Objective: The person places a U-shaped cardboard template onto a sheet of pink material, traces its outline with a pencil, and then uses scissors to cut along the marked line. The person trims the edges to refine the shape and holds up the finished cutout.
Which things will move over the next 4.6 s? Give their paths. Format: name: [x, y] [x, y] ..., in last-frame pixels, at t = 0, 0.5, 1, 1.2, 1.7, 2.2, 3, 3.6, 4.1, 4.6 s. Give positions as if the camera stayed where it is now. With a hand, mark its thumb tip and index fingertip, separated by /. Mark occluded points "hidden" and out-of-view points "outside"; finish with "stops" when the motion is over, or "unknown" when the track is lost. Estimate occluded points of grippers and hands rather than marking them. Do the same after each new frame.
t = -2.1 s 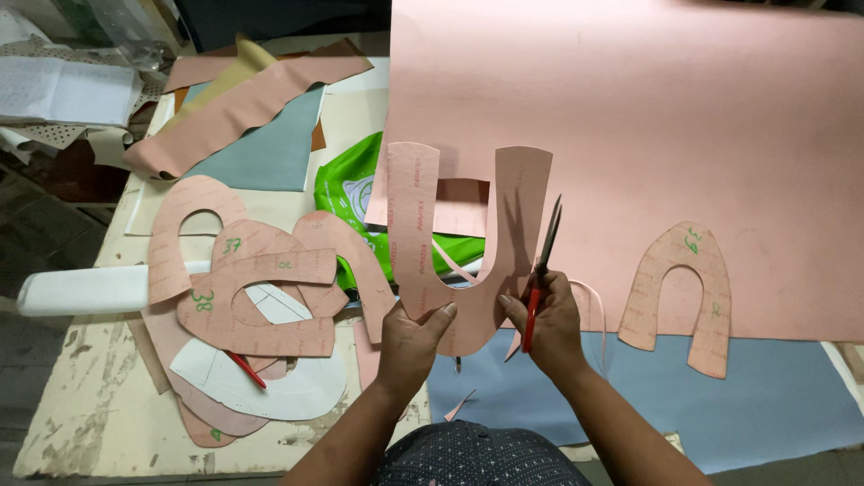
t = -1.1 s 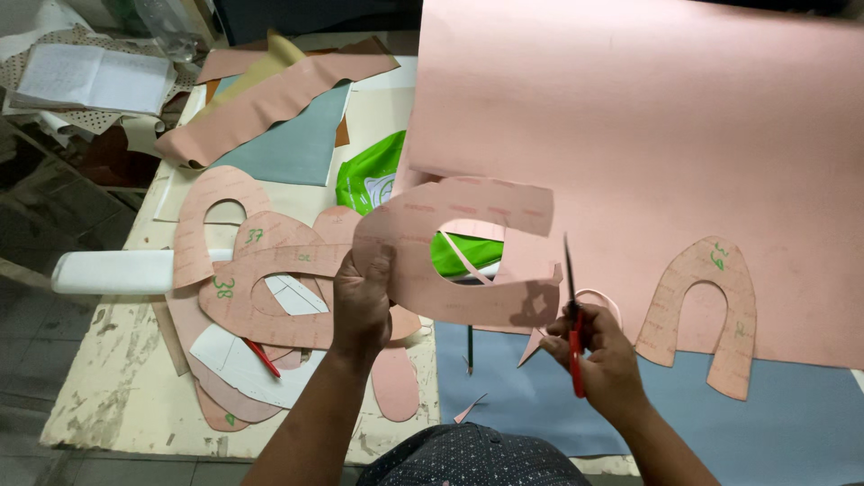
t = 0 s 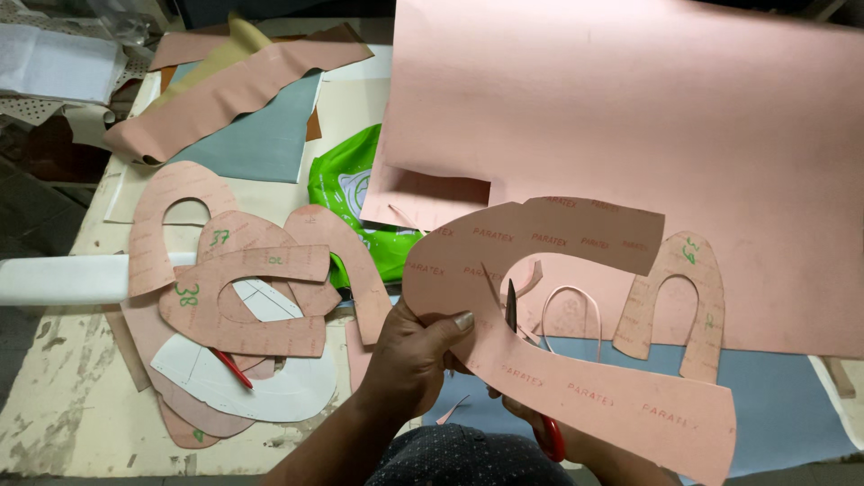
pink U-shaped cutout: [466, 283] [462, 287] [454, 281] [456, 284] [452, 280] [447, 280] [414, 264] [468, 307] [417, 290] [433, 282]
red-handled scissors: [520, 331] [510, 319] [502, 309] [506, 310] [501, 305] [494, 302] [505, 344] [577, 262] [520, 304] [485, 356]
left hand: [462, 320]/[473, 306] [463, 323]/[469, 303] [459, 324]/[464, 296] [464, 324]/[471, 304] [461, 324]/[468, 308] [455, 324]/[460, 310] [427, 299]/[447, 297] [438, 322]/[443, 306] [428, 308]/[438, 296] [420, 306]/[427, 280]
right hand: [528, 389]/[515, 384] [522, 389]/[511, 386] [524, 386]/[515, 387] [522, 385]/[513, 386] [522, 375]/[515, 381] [508, 365]/[501, 375] [487, 351]/[471, 357] [535, 282]/[528, 261] [500, 330]/[504, 306] [475, 379]/[481, 365]

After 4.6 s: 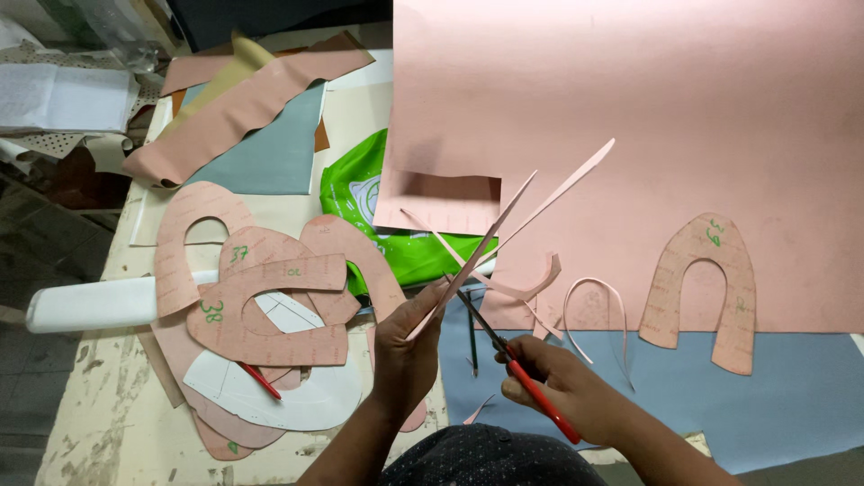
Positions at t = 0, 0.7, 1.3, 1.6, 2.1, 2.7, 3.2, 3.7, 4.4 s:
pink U-shaped cutout: [452, 286] [429, 301] [457, 304] [527, 355] [481, 242] [485, 242] [474, 271] [484, 299] [485, 323]
red-handled scissors: [510, 358] [513, 328] [538, 281] [551, 287] [580, 263] [573, 272] [557, 282] [577, 278] [584, 287]
left hand: [440, 311]/[445, 284] [437, 316]/[447, 306] [446, 315]/[408, 296] [465, 334]/[460, 305] [425, 284]/[433, 259] [430, 281]/[436, 256] [432, 282]/[430, 251] [467, 326]/[470, 296] [479, 337]/[487, 324]
right hand: [502, 382]/[506, 367] [523, 331]/[497, 348] [503, 316]/[514, 287] [529, 324]/[537, 285] [545, 300]/[547, 291] [539, 306]/[546, 304] [533, 310]/[548, 290] [535, 297]/[552, 286] [543, 312]/[558, 297]

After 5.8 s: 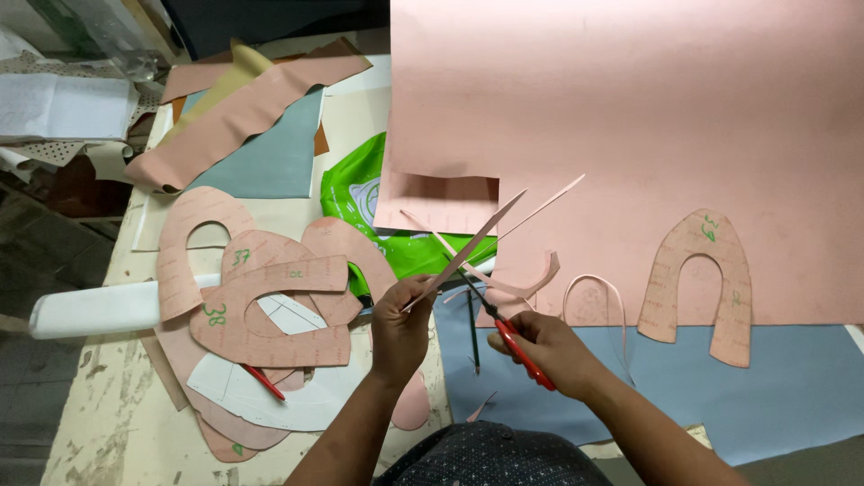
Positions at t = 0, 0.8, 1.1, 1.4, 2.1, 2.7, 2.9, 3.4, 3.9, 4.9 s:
pink U-shaped cutout: [452, 270] [427, 266] [441, 264] [448, 265] [458, 282] [432, 277] [441, 283] [471, 310] [467, 312] [455, 309]
red-handled scissors: [499, 324] [538, 320] [551, 322] [535, 324] [554, 329] [672, 277] [614, 317] [507, 324] [498, 319] [486, 313]
left hand: [434, 293]/[437, 292] [399, 262]/[396, 243] [417, 280]/[409, 251] [436, 288]/[433, 270] [438, 297]/[454, 282] [417, 287]/[407, 260] [424, 293]/[411, 256] [454, 319]/[447, 273] [450, 324]/[441, 282] [439, 327]/[424, 285]
right hand: [490, 339]/[500, 344] [540, 327]/[527, 337] [554, 328]/[527, 334] [535, 360]/[545, 324] [547, 374]/[566, 342] [652, 301]/[639, 283] [607, 314]/[584, 321] [537, 400]/[540, 397] [530, 400]/[525, 385] [524, 361]/[525, 371]

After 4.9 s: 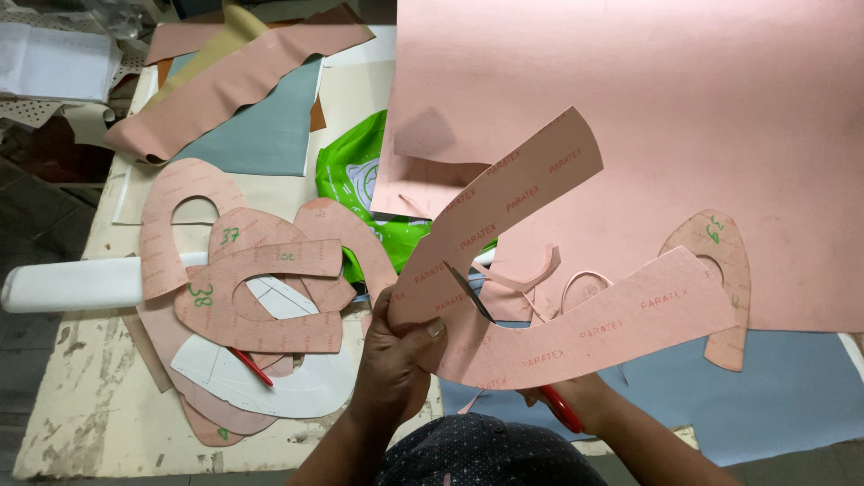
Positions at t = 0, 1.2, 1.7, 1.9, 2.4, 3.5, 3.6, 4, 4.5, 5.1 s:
pink U-shaped cutout: [452, 311] [448, 312] [447, 312] [447, 311] [431, 305] [441, 307] [440, 316] [458, 338] [467, 361] [424, 371]
red-handled scissors: [483, 311] [478, 312] [478, 313] [480, 309] [517, 299] [487, 297] [489, 296] [518, 303] [534, 326] [501, 336]
left hand: [435, 329]/[421, 283] [433, 331]/[416, 290] [431, 330]/[417, 289] [432, 324]/[421, 285] [419, 322]/[418, 293] [435, 322]/[439, 304] [437, 328]/[441, 310] [443, 336]/[445, 319] [438, 331]/[444, 321] [384, 309]/[357, 250]
right hand: [521, 363]/[521, 372] [509, 367]/[510, 379] [500, 371]/[492, 366] [499, 368]/[494, 378] [520, 315]/[506, 308] [509, 291]/[462, 327] [505, 291]/[468, 320] [492, 320]/[514, 309] [509, 336]/[528, 324] [454, 342]/[469, 319]

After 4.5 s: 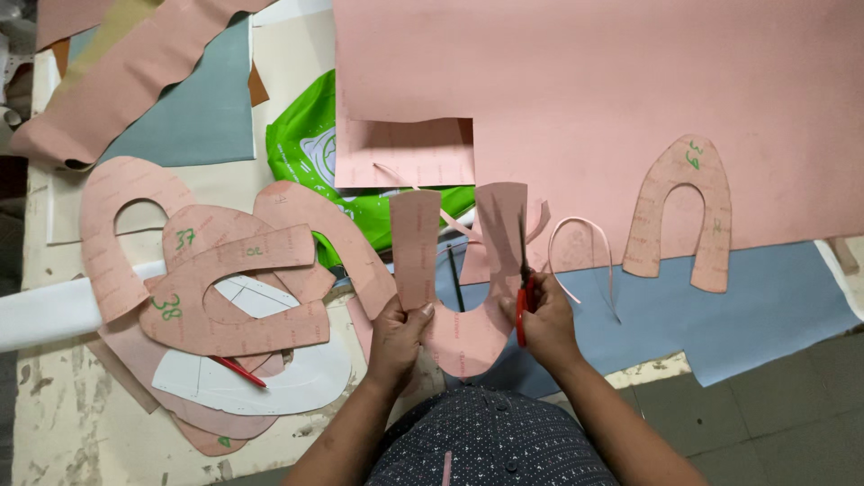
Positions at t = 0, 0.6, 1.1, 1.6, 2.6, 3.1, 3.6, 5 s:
pink U-shaped cutout: [463, 331] [421, 352] [388, 191] [407, 189] [404, 183] [463, 205] [651, 181] [551, 78]
red-handled scissors: [524, 281] [491, 298] [502, 208] [517, 216] stops
U-shaped cardboard template marked 39: [687, 171] [687, 171] [687, 171] [687, 171] [687, 171] [687, 171] [712, 167] [559, 99]
left hand: [429, 306]/[434, 294] [369, 297]/[328, 240] [307, 235]/[314, 239] [352, 246]/[364, 240] [354, 225]/[361, 214] [410, 275]/[420, 261] [600, 230]/[608, 228] [557, 118]/[548, 102]
right hand: [502, 300]/[520, 284] [447, 318]/[460, 292] [476, 221]/[502, 207] [441, 211]/[440, 208] [446, 228]/[446, 223] [660, 232]/[696, 224] [785, 234]/[794, 231] [632, 138]/[636, 122]

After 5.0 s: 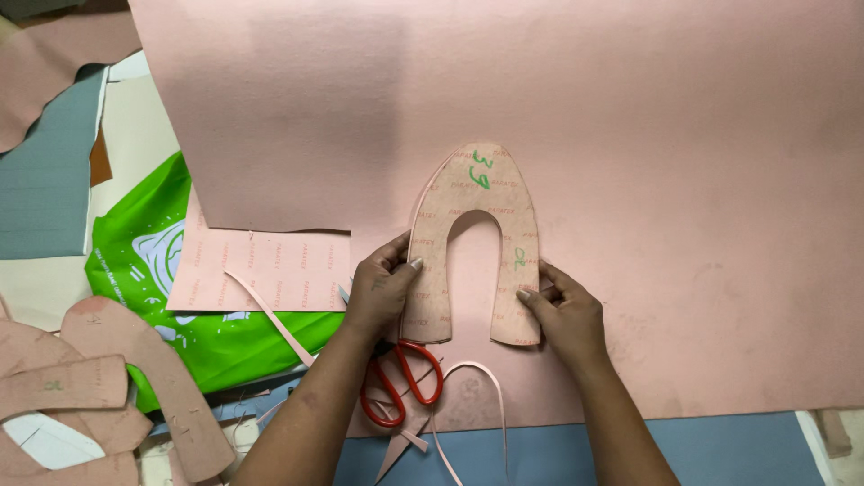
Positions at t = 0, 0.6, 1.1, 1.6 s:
right hand: [522, 294]/[537, 263] [522, 294]/[540, 265] [523, 295]/[540, 259] [561, 271]/[564, 245]

